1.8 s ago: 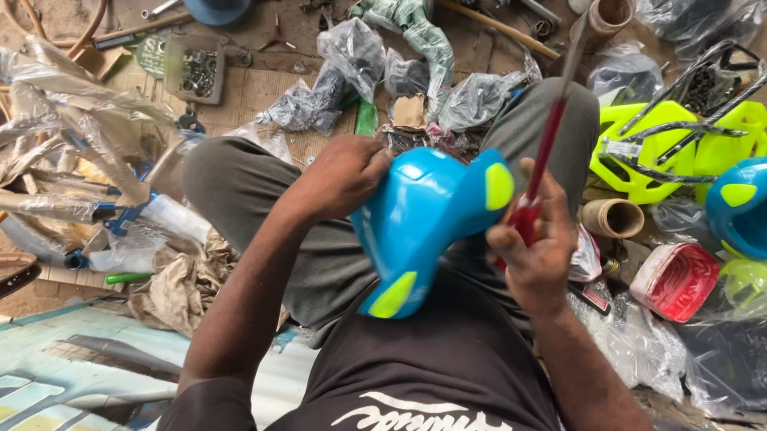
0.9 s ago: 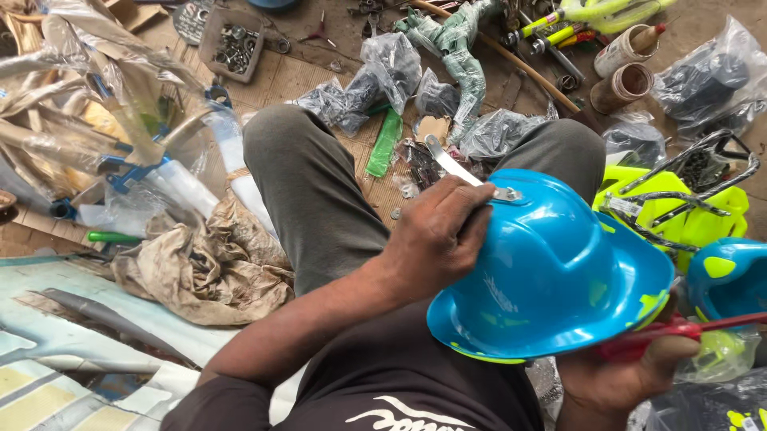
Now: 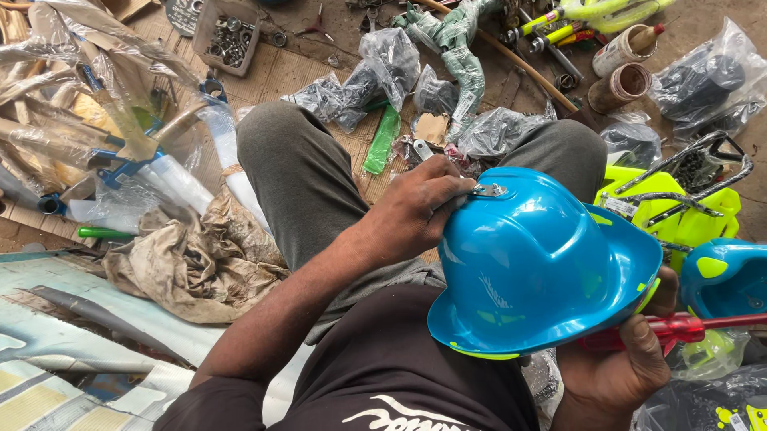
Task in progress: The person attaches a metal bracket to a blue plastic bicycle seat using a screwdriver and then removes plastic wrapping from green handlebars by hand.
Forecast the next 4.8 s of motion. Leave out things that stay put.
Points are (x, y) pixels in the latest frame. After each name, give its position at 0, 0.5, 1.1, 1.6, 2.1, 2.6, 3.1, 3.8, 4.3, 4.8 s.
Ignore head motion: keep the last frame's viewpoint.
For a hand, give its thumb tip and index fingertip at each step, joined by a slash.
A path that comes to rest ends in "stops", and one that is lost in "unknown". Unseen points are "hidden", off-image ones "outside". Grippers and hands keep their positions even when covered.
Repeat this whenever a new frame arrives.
blue plastic seat with neon patches: (539, 263) (534, 236) (484, 174) (491, 175) (458, 140) (431, 170) (417, 160) (417, 142) (414, 139) (452, 168)
red screwdriver: (689, 327) (685, 272) (557, 136) (568, 138) (525, 82) (478, 138) (445, 131) (444, 114) (441, 110) (444, 137)
small metal wrench: (427, 153) (443, 169) hidden hidden hidden hidden hidden hidden hidden hidden
left hand: (458, 205)/(477, 185) (450, 174)/(460, 168) (436, 186)/(441, 172) (436, 163)/(444, 150) (390, 125)/(400, 140) (387, 158)/(390, 166) (372, 158)/(378, 159) (375, 149)/(382, 145) (373, 134)/(380, 132) (388, 142)/(406, 170)
right hand: (632, 325)/(652, 285) (620, 252)/(645, 219) (506, 131)/(508, 115) (503, 159)/(511, 141) (446, 123)/(445, 109) (415, 156)/(415, 147) (421, 150)/(416, 145) (427, 117)/(422, 127) (406, 128)/(414, 123) (411, 171)/(417, 157)

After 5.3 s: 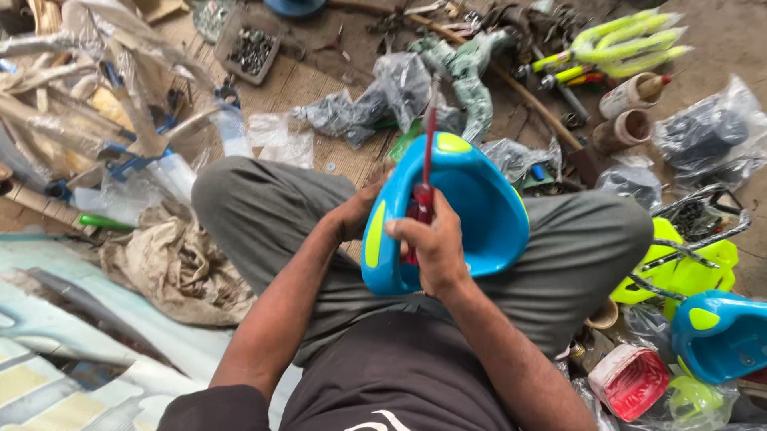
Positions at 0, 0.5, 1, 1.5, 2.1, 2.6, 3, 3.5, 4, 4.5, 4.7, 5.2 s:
blue plastic seat with neon patches: (446, 215) (442, 251) (424, 230) (427, 223) (437, 224) (439, 218) (442, 220) (443, 216) (437, 214) (440, 209) (446, 210) (440, 206)
red screwdriver: (425, 180) (515, 266) (477, 191) (492, 216) (447, 241) (450, 239) (452, 241) (451, 240) (447, 222) (444, 227) (444, 222) (445, 215)
left hand: (389, 175)/(415, 193) (409, 220)/(406, 190) (397, 196)/(411, 203) (395, 209)/(398, 189) (405, 185)/(397, 165) (403, 186)/(391, 161) (408, 188)/(393, 162) (412, 194)/(394, 162) (407, 180)/(397, 166) (417, 199)/(419, 177) (419, 196)/(420, 171) (427, 204)/(418, 167)
right hand: (391, 232)/(401, 208) (488, 246)/(507, 241) (465, 198)/(475, 182) (485, 245)/(503, 215) (462, 264)/(458, 243) (463, 261)/(465, 240) (462, 261)/(466, 241) (462, 258)/(467, 241) (462, 238)/(458, 218) (468, 244)/(464, 229) (465, 240)/(462, 231) (450, 225)/(456, 214)

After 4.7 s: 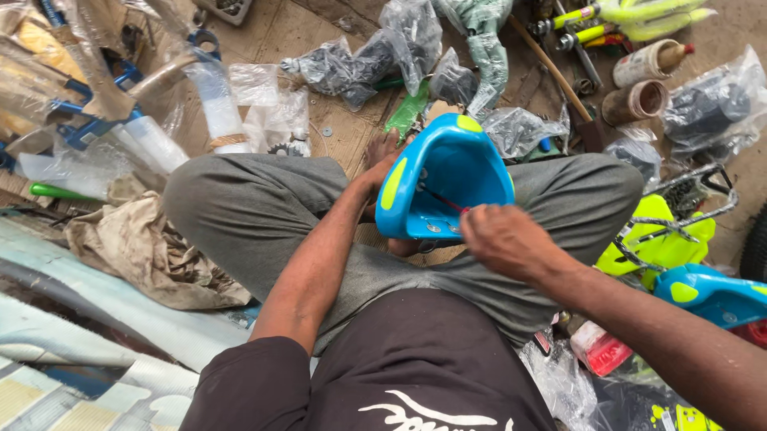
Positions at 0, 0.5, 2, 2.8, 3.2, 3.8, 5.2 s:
red screwdriver: (455, 207) (455, 198) (444, 204) (440, 201) (444, 199) (444, 198) (453, 204)
left hand: (415, 164)/(417, 136) (423, 174)/(415, 131) (414, 172)/(411, 133) (411, 151)/(403, 125) (412, 141)/(397, 121) (414, 143)/(400, 121) (412, 135)/(393, 123)
right hand: (478, 228)/(474, 217) (460, 210)/(466, 196) (466, 226)/(462, 209) (464, 224)/(461, 209) (471, 223)/(462, 202) (470, 223)/(461, 201) (462, 218)/(462, 207)

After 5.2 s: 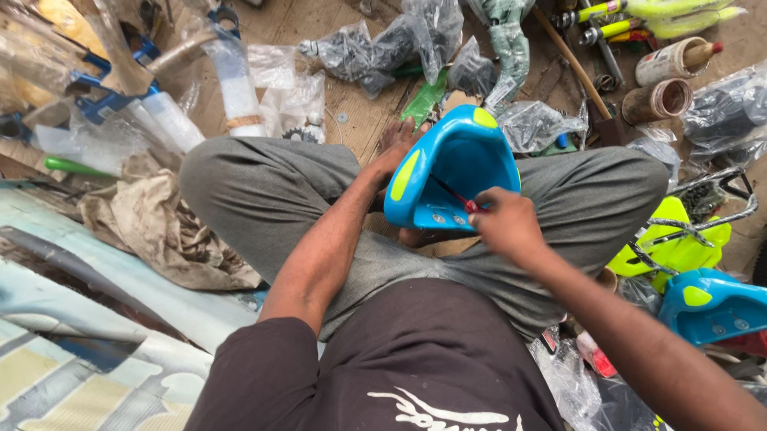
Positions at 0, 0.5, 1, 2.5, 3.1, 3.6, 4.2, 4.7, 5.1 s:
blue plastic seat with neon patches: (452, 171) (445, 171) (438, 170) outside (690, 382) (690, 382) hidden hidden hidden
red screwdriver: (465, 201) (457, 197) (487, 233) outside (607, 296) hidden hidden hidden hidden
small metal wrench: hidden hidden hidden hidden (424, 115) (457, 111) (440, 143) (481, 121) hidden
green plastic-wrapped handlebars: (509, 38) (509, 38) (509, 38) (509, 38) (509, 38) (509, 38) (495, 4) outside outside
left hand: (424, 131)/(406, 119) (421, 131)/(403, 119) (416, 137)/(418, 119) (430, 143)/(419, 145) (433, 122)/(426, 117) (465, 129)/(446, 116) (439, 149)/(435, 140) (487, 124)/(474, 118) outside
right hand: (474, 215)/(475, 205) (463, 205)/(465, 185) (498, 271)/(501, 227) outside (604, 288)/(622, 289) (532, 203)/(542, 193) (497, 63)/(527, 47) (557, 13)/(563, 11) (603, 72)/(622, 41)

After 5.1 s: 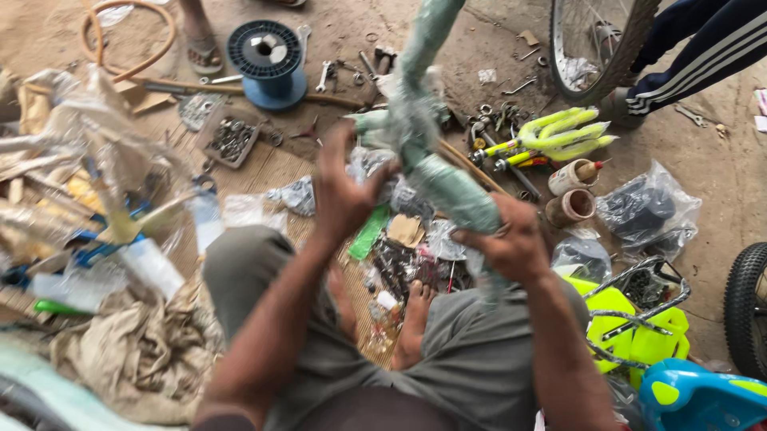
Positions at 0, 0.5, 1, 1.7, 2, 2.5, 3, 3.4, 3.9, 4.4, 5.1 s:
green plastic-wrapped handlebars: (417, 138) (334, 152) (310, 176) (307, 180) (303, 185) (296, 185) (333, 145) (315, 138) (302, 148) (298, 150) (292, 163)
small pink and green box: hidden hidden hidden (422, 182) (410, 109) (357, 111) stops
torn clear plastic wrapping: hidden hidden hidden hidden hidden hidden hidden (421, 263) (477, 242) (451, 234) (406, 291)
left hand: (395, 169)/(354, 129) (338, 133)/(323, 127) (289, 137)/(271, 135) (275, 138)/(253, 140) (268, 143)/(255, 144) (227, 164)/(226, 146) (324, 144)/(312, 122) (297, 132)/(275, 112) (278, 132)/(262, 121) (285, 141)/(271, 128) (278, 150)/(263, 135)
right hand: (457, 237)/(467, 215) (438, 230)/(443, 205) (764, 38)/(735, 38) (441, 183)/(442, 184) (444, 123)/(435, 126) (388, 302)/(367, 273) (346, 273)/(361, 231) (420, 281)/(412, 255) (498, 248)/(494, 238) (489, 231)/(473, 218) (422, 294)/(424, 289)

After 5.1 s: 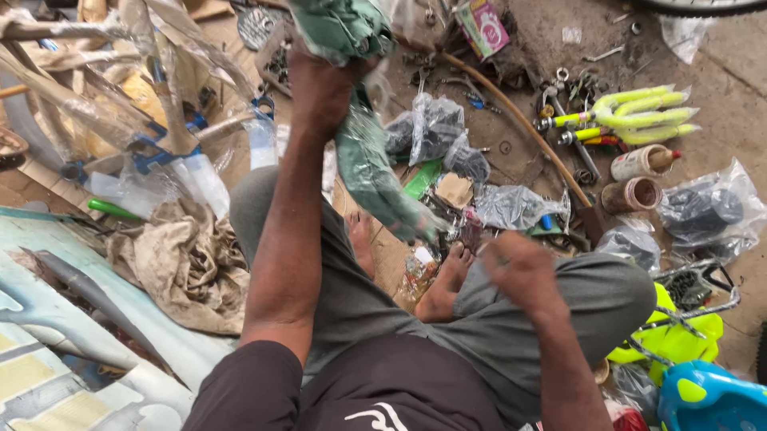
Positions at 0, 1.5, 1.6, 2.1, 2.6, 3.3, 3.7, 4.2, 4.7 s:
green plastic-wrapped handlebars: (354, 90) (362, 80) (370, 80) (362, 78) (412, 104) (405, 80) (404, 85) (407, 87) (343, 73)
torn clear plastic wrapping: (470, 243) (465, 196) (457, 198) (418, 215) (495, 190) hidden hidden hidden (457, 254)
left hand: (378, 62)/(365, 41) (377, 41)/(355, 22) (389, 42)/(368, 25) (356, 40)/(335, 30) (426, 91)/(412, 78) (415, 59)/(396, 45) (420, 65)/(403, 47) (418, 75)/(402, 55) (327, 23)/(324, 17)
right hand: (487, 249)/(490, 245) (462, 190)/(463, 188) (457, 195)/(455, 194) (410, 225)/(414, 224) (520, 204)/(500, 183) (446, 195)/(470, 170) (414, 219)/(414, 165) (426, 195)/(428, 188) (456, 224)/(454, 216)

